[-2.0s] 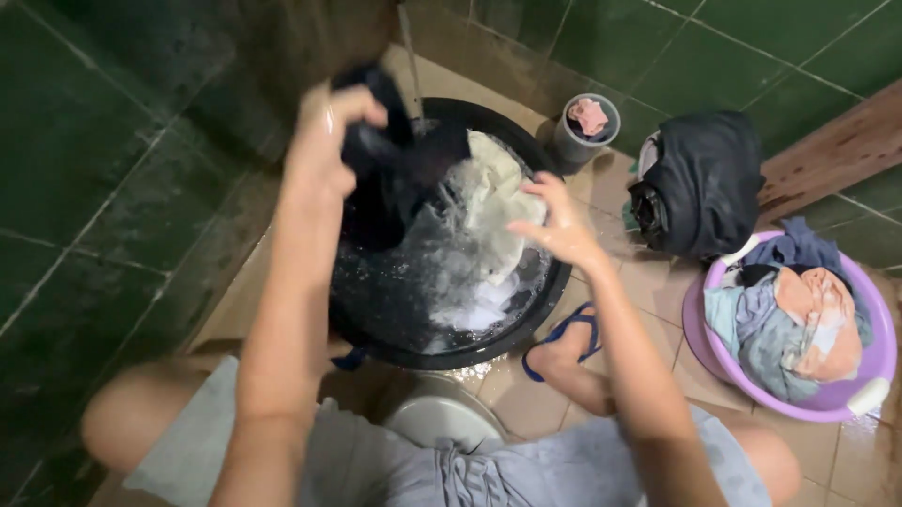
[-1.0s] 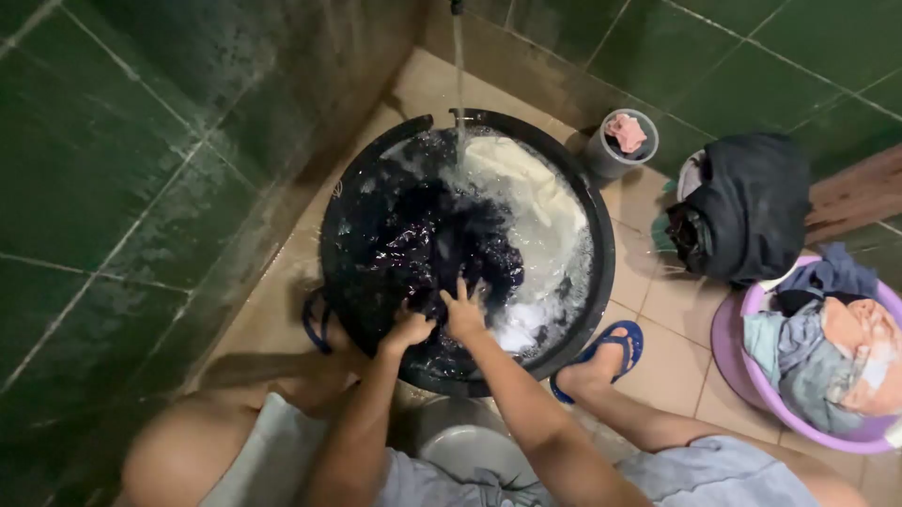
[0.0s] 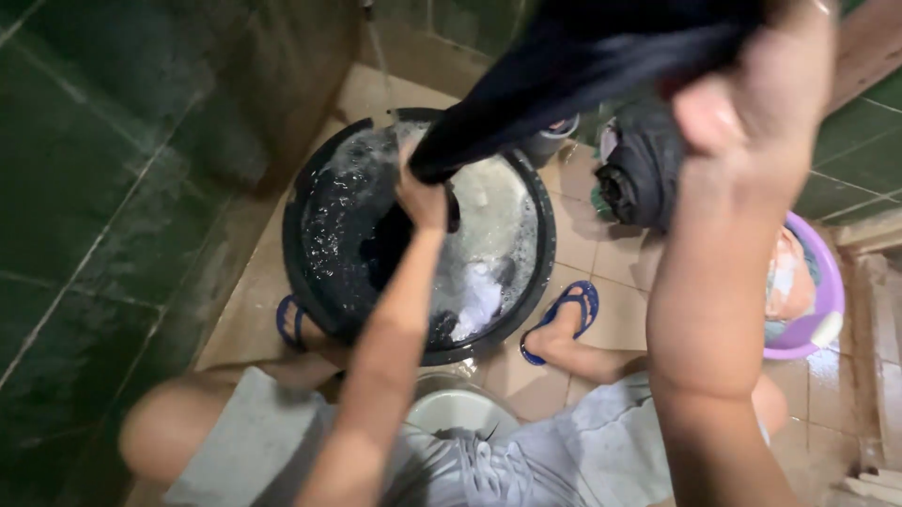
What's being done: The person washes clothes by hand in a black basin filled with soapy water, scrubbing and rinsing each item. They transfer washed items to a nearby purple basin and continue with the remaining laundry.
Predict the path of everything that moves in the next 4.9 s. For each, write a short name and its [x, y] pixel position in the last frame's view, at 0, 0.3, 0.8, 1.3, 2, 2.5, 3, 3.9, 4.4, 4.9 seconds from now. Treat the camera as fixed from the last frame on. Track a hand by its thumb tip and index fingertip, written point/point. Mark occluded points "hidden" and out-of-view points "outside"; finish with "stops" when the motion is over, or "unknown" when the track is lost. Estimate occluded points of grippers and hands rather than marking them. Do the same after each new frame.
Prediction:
dark navy garment: [564, 77] [500, 161] [474, 178] [471, 206] [532, 224] [735, 115] [676, 138] stops
white tank top: [479, 296] [479, 296] [479, 296] [479, 296] [479, 296] [479, 296] [491, 287] [444, 200] [433, 229] [430, 242]
left hand: [429, 164]/[402, 144] [374, 93]/[382, 88] [508, 154]/[509, 139] [472, 197]/[477, 191] [529, 190]/[522, 161] [441, 251]/[419, 238] [480, 310]/[465, 287] [424, 200]/[435, 199] [410, 224]/[405, 229] [411, 234]/[403, 236]

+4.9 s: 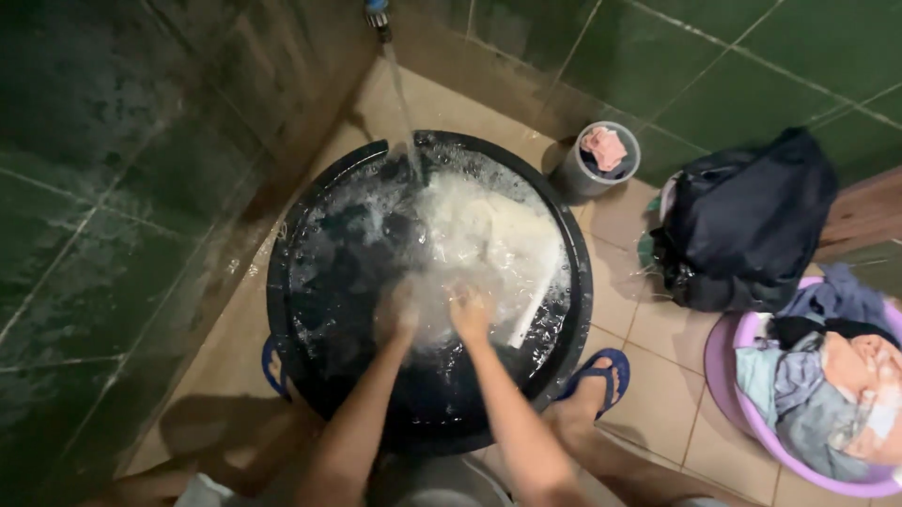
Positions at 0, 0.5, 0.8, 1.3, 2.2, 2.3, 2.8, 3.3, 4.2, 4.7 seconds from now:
white tank top: [434, 300] [454, 277] [447, 253] [432, 253] [460, 302] [460, 309] [487, 316] [444, 319] [492, 315] [471, 294]
left hand: [416, 277]/[408, 274] [421, 229]/[445, 235] [434, 240]/[441, 236] [395, 268]/[384, 249] [430, 323]/[420, 290] [437, 330]/[428, 297] [445, 302]/[436, 276] [409, 303]/[416, 287] [335, 258]/[377, 223] [411, 245]/[389, 235]
right hand: [455, 290]/[464, 276] [448, 278]/[463, 259] [457, 237]/[465, 244] [447, 285]/[453, 260] [483, 316]/[475, 295] [481, 305]/[474, 287] [559, 281]/[543, 276] [466, 300]/[463, 271] [699, 250]/[668, 203] [522, 274]/[520, 235]

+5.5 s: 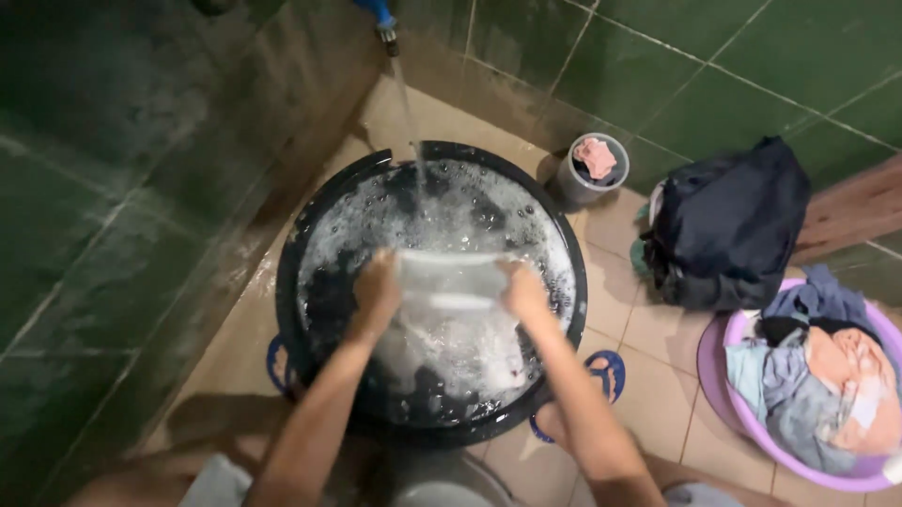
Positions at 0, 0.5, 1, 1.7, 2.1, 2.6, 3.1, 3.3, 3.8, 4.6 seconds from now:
white tank top: [451, 303] [485, 245] [447, 302] [569, 277] [585, 284] outside [756, 173] [768, 209] stops
cream garment: [476, 246] [476, 246] [476, 246] [476, 246] [476, 246] [476, 246] [435, 297] [464, 302] [415, 230] [406, 287]
right hand: [508, 291]/[498, 261] [589, 193]/[609, 119] [450, 289]/[467, 286] [642, 311]/[638, 292] [552, 281]/[599, 252] [881, 199]/outside [722, 212]/[788, 187] [674, 222]/[724, 196] [431, 315]/[449, 263] [453, 340]/[461, 288]

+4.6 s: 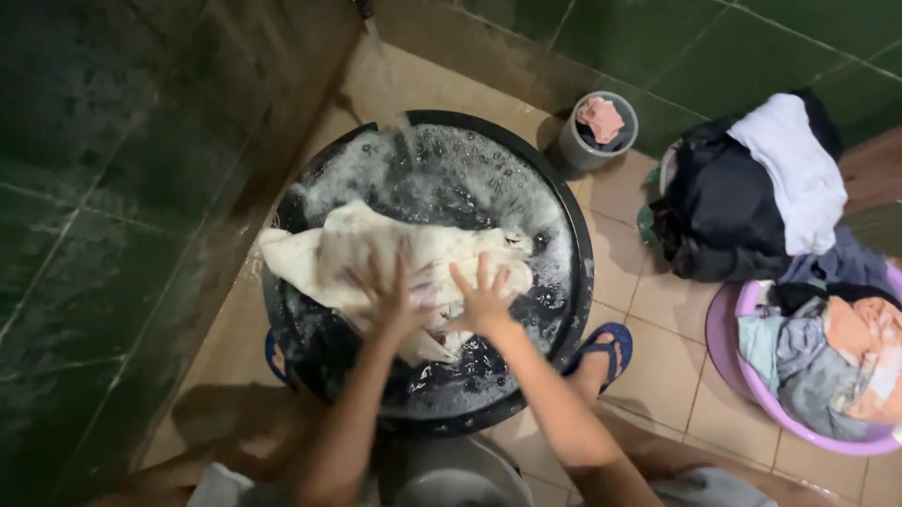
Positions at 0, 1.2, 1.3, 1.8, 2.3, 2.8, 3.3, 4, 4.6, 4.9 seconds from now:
cream garment: [402, 270] [418, 336] [416, 347] [399, 349] [511, 281] [547, 270] [813, 212] [810, 178] [777, 173] [777, 173]
left hand: [436, 315]/[402, 253] [296, 288]/[302, 283] [274, 284]/[285, 278] [449, 350]/[442, 329] [428, 262]/[378, 232] [550, 242]/[555, 220] [526, 407]/[515, 333] [534, 407]/[523, 361] [355, 366]/[308, 378] [347, 358]/[321, 378]
right hand: [456, 318]/[463, 264] [535, 322]/[543, 302] [546, 327]/[542, 314] [422, 325]/[432, 301] [536, 308]/[541, 273] [499, 317]/[590, 256] [842, 224]/outside [710, 236]/[775, 228] [572, 226]/[590, 230] [548, 315]/[540, 312]

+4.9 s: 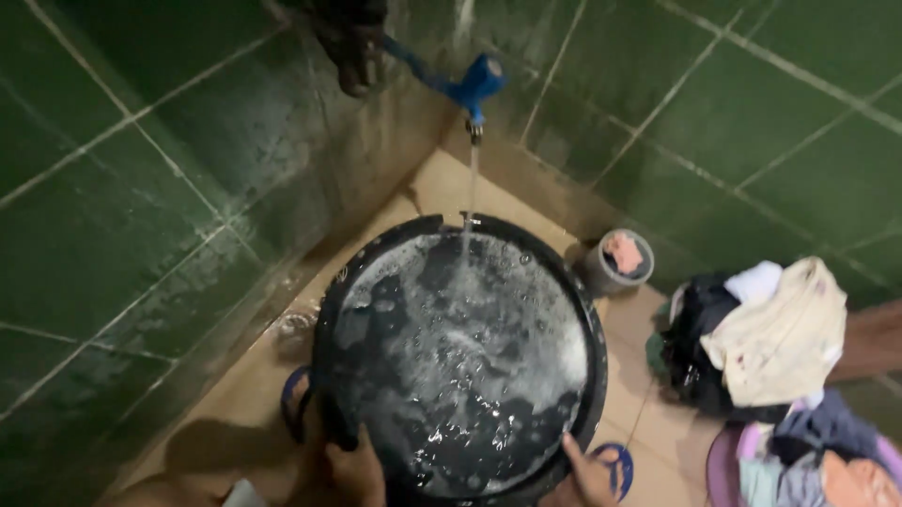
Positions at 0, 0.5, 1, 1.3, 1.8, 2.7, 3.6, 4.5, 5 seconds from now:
large black basin: [459, 359] [463, 356] [502, 363] [503, 362] [500, 372] [471, 356] [447, 345] [473, 415] [596, 436]
left hand: [363, 417]/[330, 432] [375, 435]/[373, 444] [419, 465]/[423, 472] [420, 478]/[421, 482] [420, 481]/[419, 478] [421, 484]/[424, 479] [353, 433]/[366, 424] [402, 448]/[427, 440] [484, 425]/[506, 427]
right hand: [562, 420]/[553, 417] [571, 416]/[573, 423] [622, 403]/[661, 410] [627, 403]/[662, 418] [622, 401]/[652, 411] [584, 384]/[621, 395] [562, 343]/[592, 322] [545, 472]/[567, 416] outside

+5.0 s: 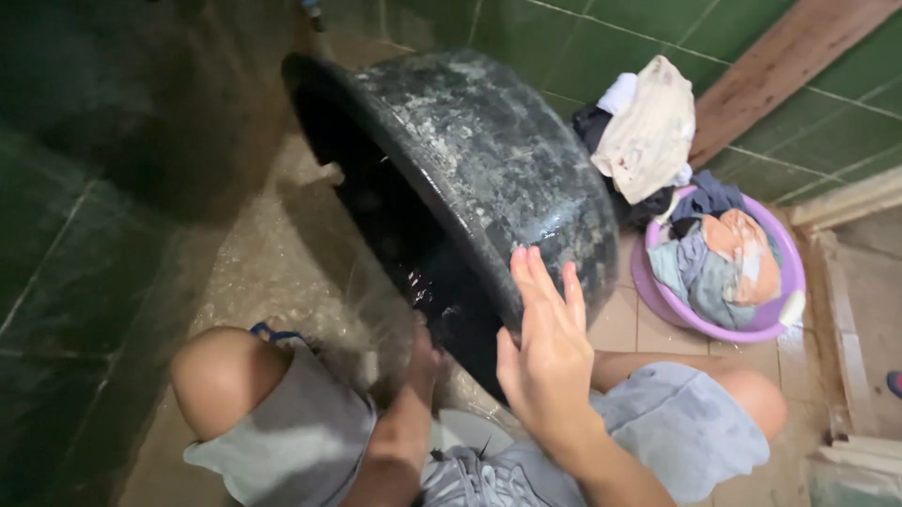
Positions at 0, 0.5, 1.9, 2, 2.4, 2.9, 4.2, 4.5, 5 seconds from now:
large black basin: [458, 218] [487, 225] [344, 125] [344, 125] [344, 125] [360, 195] [475, 198] [524, 245] [481, 216]
left hand: [421, 303]/[441, 298] [418, 325]/[392, 322] [316, 243]/[298, 231] [327, 192]/[326, 180] [349, 128]/[357, 125] [264, 288]/[251, 284] [393, 278]/[388, 263] [445, 328]/[451, 305] [363, 279]/[362, 267]
right hand: [511, 329]/[521, 260] [573, 245]/[604, 200] [321, 99]/[314, 97] [321, 95]/[313, 92] [392, 131]/[388, 132] [476, 235]/[501, 225] [535, 71]/[554, 57] [413, 60]/[437, 9] [561, 121]/[584, 101]

